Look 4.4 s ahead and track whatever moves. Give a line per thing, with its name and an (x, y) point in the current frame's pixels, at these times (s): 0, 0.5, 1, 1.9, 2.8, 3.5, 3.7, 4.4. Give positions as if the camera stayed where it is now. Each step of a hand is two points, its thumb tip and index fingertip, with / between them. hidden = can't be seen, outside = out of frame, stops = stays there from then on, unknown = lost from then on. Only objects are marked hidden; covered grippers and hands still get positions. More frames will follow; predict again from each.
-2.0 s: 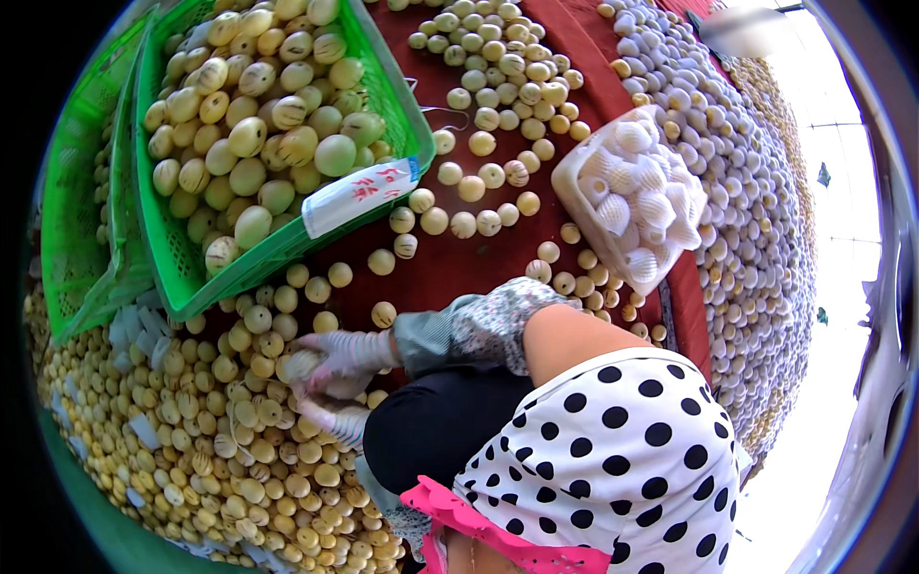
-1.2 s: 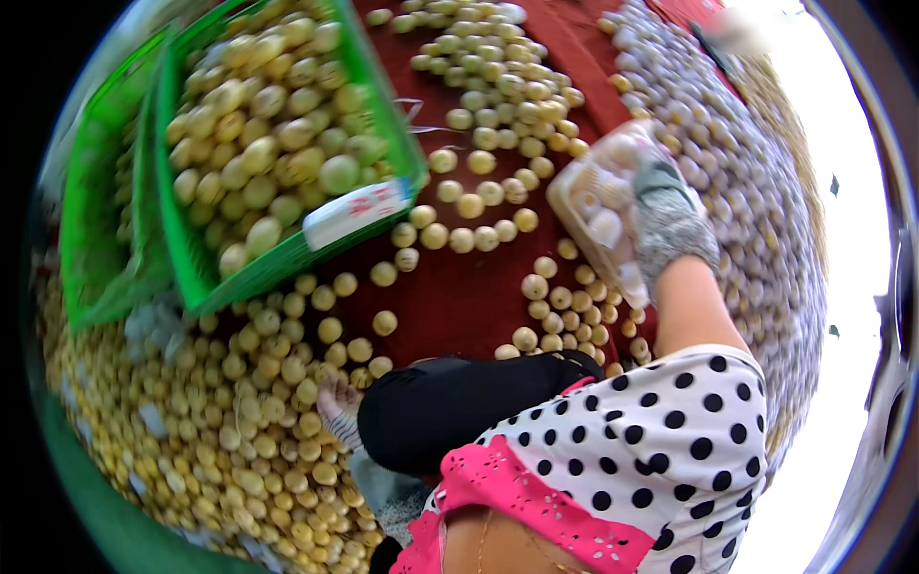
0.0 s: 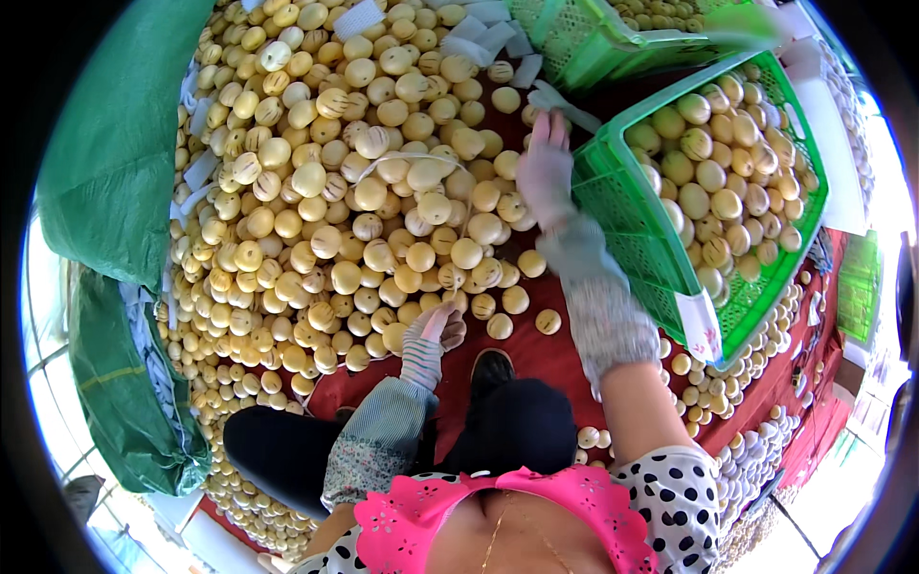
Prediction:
pale yellow pepino melon: (451, 329) hidden hidden (506, 323) (447, 300) (438, 367) (439, 374) (441, 383)
white foam net sleeve: (546, 103) (499, 255) (484, 377) (500, 301) (450, 296) (441, 363) (443, 370) (445, 382)
white foam net sleeve: hidden hidden hidden hidden (540, 102) (523, 124) (538, 106) (482, 364)
left hand: (446, 306)/(452, 304) (419, 310)/(423, 300) (466, 346)/(469, 345) (511, 338)/(499, 295) (463, 317)/(436, 272) (416, 339)/(431, 336) (421, 341)/(434, 343) (455, 354)/(459, 349)
right hand: (534, 152)/(545, 116) (516, 241)/(519, 228) (487, 351)/(482, 345) (530, 309)/(516, 316) (473, 244)/(479, 241) (520, 137)/(527, 112) (517, 122)/(531, 102) (473, 353)/(470, 342)

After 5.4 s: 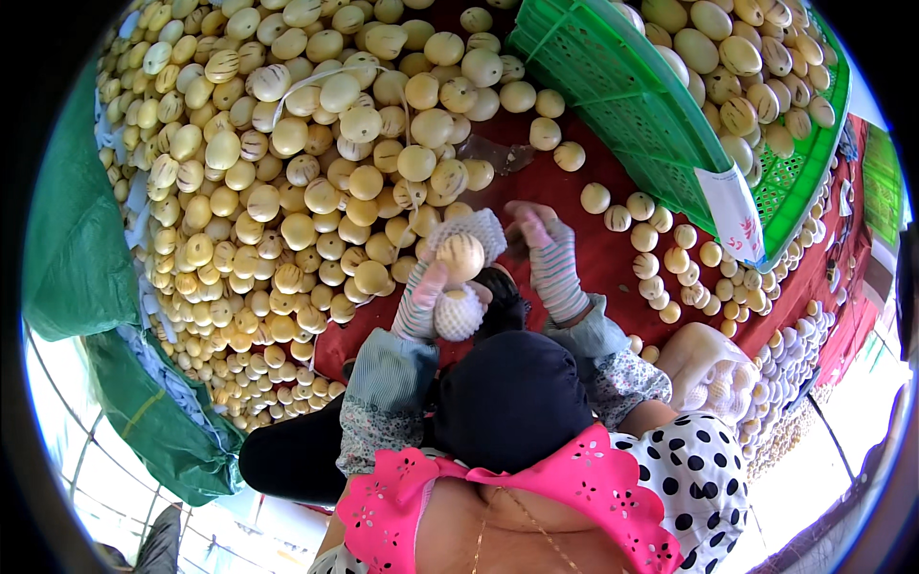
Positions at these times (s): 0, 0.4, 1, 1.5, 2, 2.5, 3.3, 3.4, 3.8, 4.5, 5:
pale yellow pepino melon: (457, 313) (449, 315) (394, 343) (380, 369) (388, 391) (328, 365) (338, 495) (345, 521) (347, 548) (351, 526) (322, 509)
white foam net sleeve: (457, 313) (449, 315) (394, 343) (380, 369) (388, 391) (328, 365) (338, 495) (345, 521) (347, 548) (351, 526) (322, 509)
pale yellow pepino melon: (459, 257) (448, 273) (384, 291) (359, 317) (378, 340) (330, 312) (327, 445) (332, 470) (339, 499) (342, 466) (292, 454)
white foam net sleeve: (474, 230) (456, 257) (380, 288) (344, 313) (356, 333) (293, 305) (303, 445) (306, 473) (301, 514) (302, 473) (242, 475)
white foam net sleeve: hidden hidden hidden hidden hidden (406, 288) (352, 452) (352, 487) (379, 547) (382, 153) (283, 403)
left hand: (441, 258)/(469, 245) (450, 274)/(435, 245) (355, 301)/(392, 283) (318, 333)/(362, 302) (339, 353)/(370, 314) (289, 329)/(341, 278) (289, 464)/(341, 415) (293, 486)/(340, 432) (307, 513)/(353, 464) (315, 493)/(346, 413) (268, 476)/(304, 422)
right hand: (523, 216)/(503, 217) (463, 271)/(475, 252) (475, 272)/(474, 261) outside outside (407, 262)/(419, 258) (340, 422)/(359, 418) (342, 464)/(359, 453) outside/(400, 554) (400, 199)/(386, 164) (277, 430)/(301, 392)

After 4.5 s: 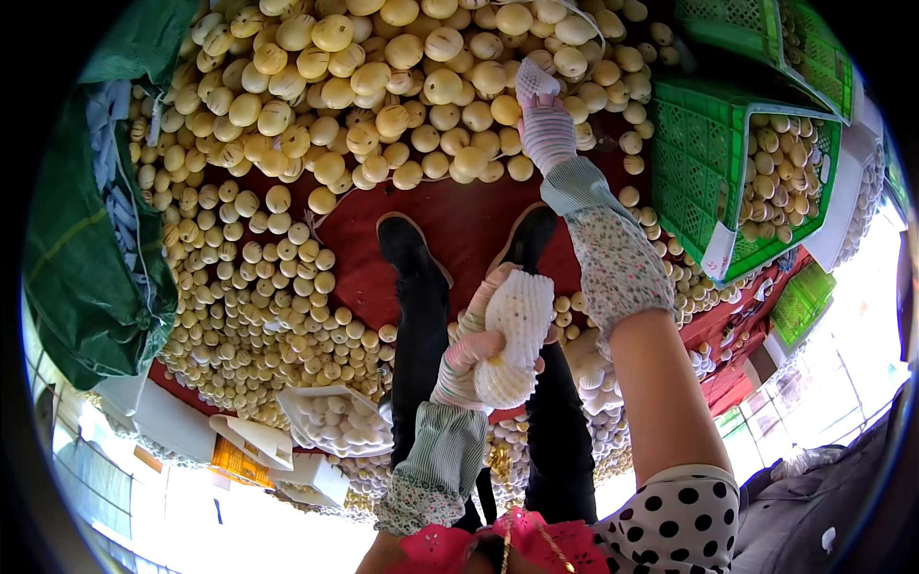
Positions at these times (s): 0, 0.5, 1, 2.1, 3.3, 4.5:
pale yellow pepino melon: (504, 380) (449, 369) outside outside outside outside
white foam net sleeve: (504, 380) (449, 369) outside outside outside outside
pale yellow pepino melon: (520, 313) (438, 298) outside outside outside (542, 572)
white foam net sleeve: (520, 309) (436, 292) outside outside outside (543, 571)
white foam net sleeve: (534, 83) (543, 234) outside outside outside outside
pale yellow pepino melon: hidden (554, 256) outside outside outside outside
left hand: (491, 340)/(510, 267) (403, 323)/(443, 267) outside unknown
right hand: (522, 122)/(532, 92) (588, 253)/(539, 231) unknown

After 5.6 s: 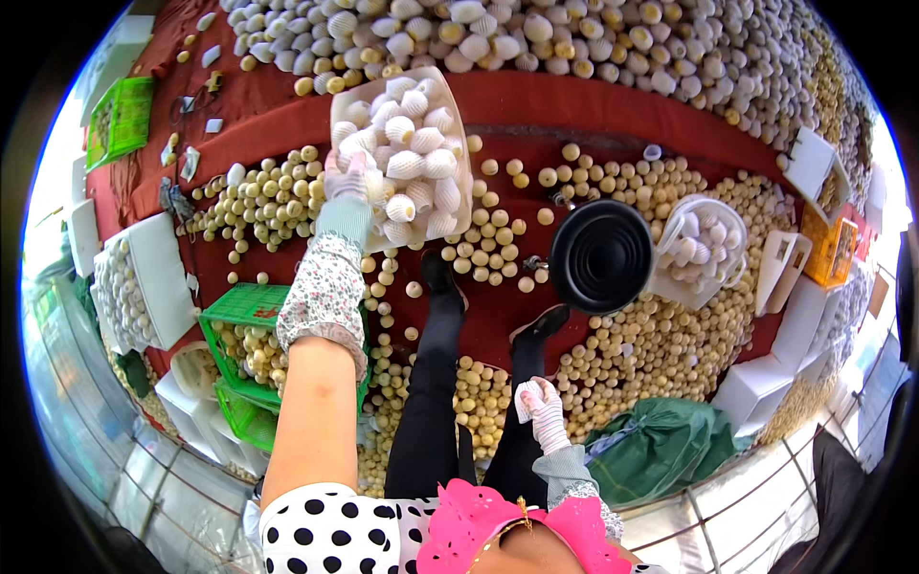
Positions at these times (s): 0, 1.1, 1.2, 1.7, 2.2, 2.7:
white foam net sleeve: (527, 399) (695, 230) (700, 224) hidden hidden hidden
pale yellow pepino melon: (527, 399) (695, 230) (700, 224) hidden hidden hidden
left hand: (349, 156)/(326, 151) (366, 320)/(356, 313) (370, 324)/(359, 317) (315, 215)/(316, 223) (335, 178)/(342, 194) (335, 193)/(339, 193)
right hand: (520, 394)/(528, 378) (696, 222)/(706, 219) (696, 218)/(705, 213) (520, 182)/(517, 180) (475, 137)/(476, 158) (476, 155)/(472, 177)

